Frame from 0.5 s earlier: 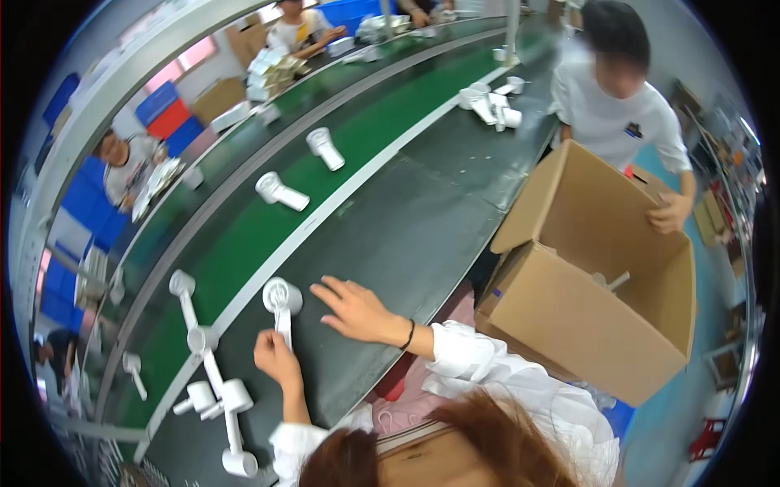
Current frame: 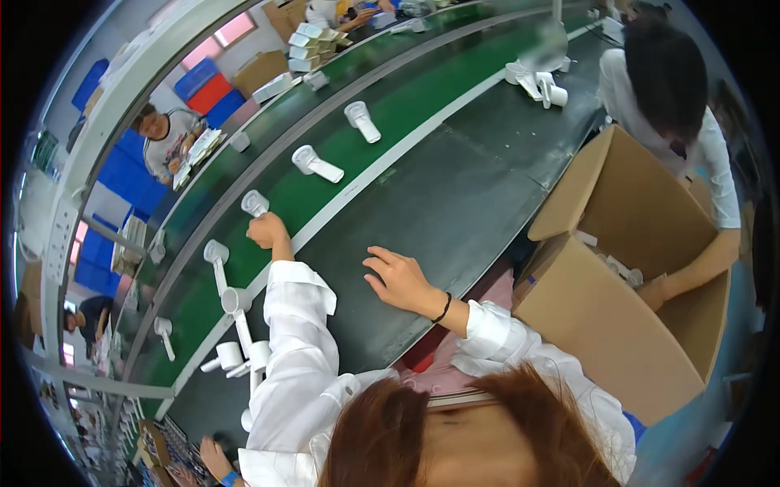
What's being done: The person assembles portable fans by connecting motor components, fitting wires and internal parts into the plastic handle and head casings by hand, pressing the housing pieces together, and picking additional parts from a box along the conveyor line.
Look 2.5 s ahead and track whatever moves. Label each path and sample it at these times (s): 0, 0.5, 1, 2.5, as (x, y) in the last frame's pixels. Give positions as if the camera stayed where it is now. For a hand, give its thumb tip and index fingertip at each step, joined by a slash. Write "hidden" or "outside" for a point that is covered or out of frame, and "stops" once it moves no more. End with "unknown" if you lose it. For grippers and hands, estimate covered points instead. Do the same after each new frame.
white plastic handheld fan: (260, 212) (238, 222) stops
left hand: (261, 216)/(262, 222) (230, 121)/(200, 123) (288, 111)/(219, 39) (183, 454)/(144, 446)
right hand: (369, 278)/(368, 263) (506, 306)/(617, 227) unknown

